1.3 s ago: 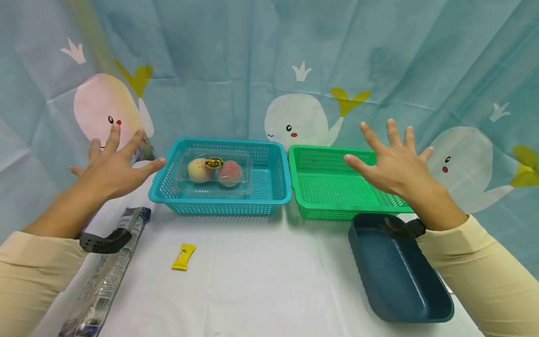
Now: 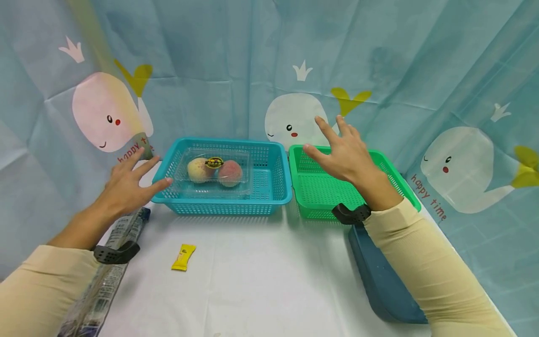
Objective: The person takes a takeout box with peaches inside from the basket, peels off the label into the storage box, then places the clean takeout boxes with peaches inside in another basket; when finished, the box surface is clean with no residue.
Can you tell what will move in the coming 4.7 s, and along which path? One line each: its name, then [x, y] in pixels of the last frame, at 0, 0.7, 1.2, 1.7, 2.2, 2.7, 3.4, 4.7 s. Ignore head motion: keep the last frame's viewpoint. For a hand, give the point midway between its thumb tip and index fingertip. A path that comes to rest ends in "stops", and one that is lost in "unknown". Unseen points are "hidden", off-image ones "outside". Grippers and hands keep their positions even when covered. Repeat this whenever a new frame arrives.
clear plastic takeout box with peaches: [216, 172] [216, 172] [216, 172] [216, 172] [216, 172] [216, 172] [215, 170] [230, 160]
round black and gold label: [214, 163] [214, 163] [214, 163] [214, 163] [214, 163] [214, 163] [214, 163] [230, 150]
left hand: [155, 168] [162, 179] [162, 186] [162, 188] [160, 187] stops

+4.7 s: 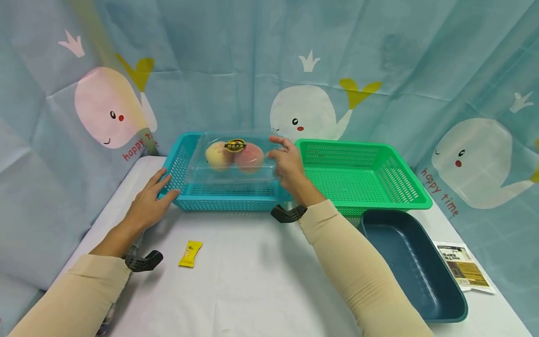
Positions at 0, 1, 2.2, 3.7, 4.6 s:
clear plastic takeout box with peaches: [235, 157] [266, 208] [292, 254] stops
round black and gold label: [235, 146] [269, 194] [294, 240] stops
left hand: [164, 181] [164, 181] [163, 179] [177, 188] [221, 216]
right hand: [262, 145] [309, 197] [332, 247] stops

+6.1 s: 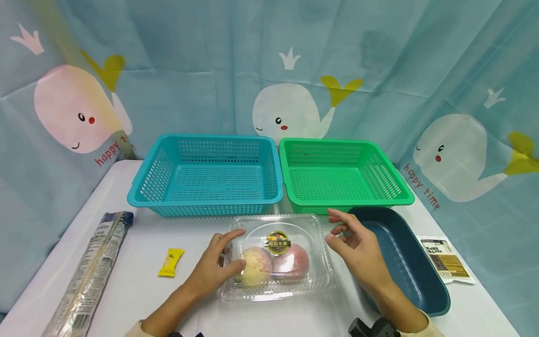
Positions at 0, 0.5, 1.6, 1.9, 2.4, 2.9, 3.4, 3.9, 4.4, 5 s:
round black and gold label: [277, 242] [277, 242] [277, 243] [277, 244] [276, 244] [278, 243] [283, 245] [300, 233] [343, 235] [371, 241]
right hand: [323, 226] [292, 222] [274, 237] [274, 238] [273, 235] [278, 237] [284, 241] [297, 228] [341, 227] [370, 235]

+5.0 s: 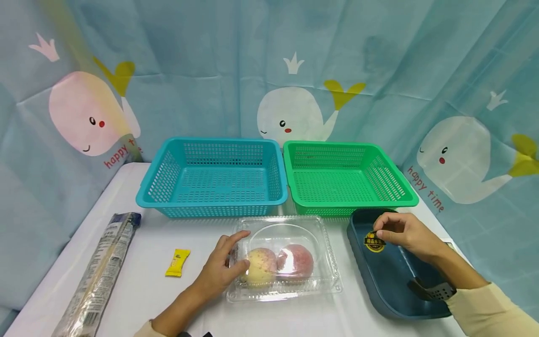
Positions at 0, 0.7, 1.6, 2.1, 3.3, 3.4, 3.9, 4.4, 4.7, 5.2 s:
round black and gold label: [375, 242] [377, 254] stops
right hand: [374, 236] [375, 249] [372, 253] [370, 254] [369, 255] [368, 255] [371, 255] [378, 241] [385, 225] [397, 202]

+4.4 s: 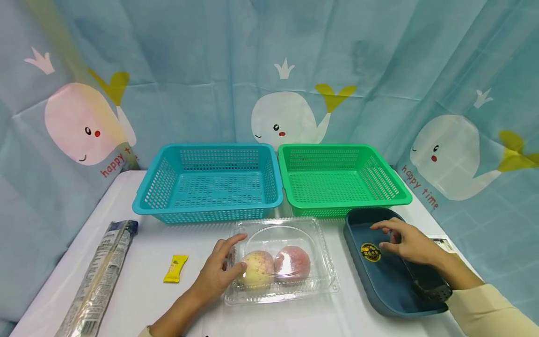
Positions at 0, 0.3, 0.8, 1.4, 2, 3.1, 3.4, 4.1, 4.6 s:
clear plastic takeout box with peaches: [277, 260] [278, 260] [277, 261] [272, 259] [277, 246] [330, 178] [334, 176] [342, 179] [345, 182]
left hand: [240, 251] [240, 251] [240, 253] [231, 250] [228, 235] [289, 163] [300, 160] [318, 167] [316, 169]
right hand: [373, 240] [379, 223] [390, 200] [397, 186] [392, 198] stops

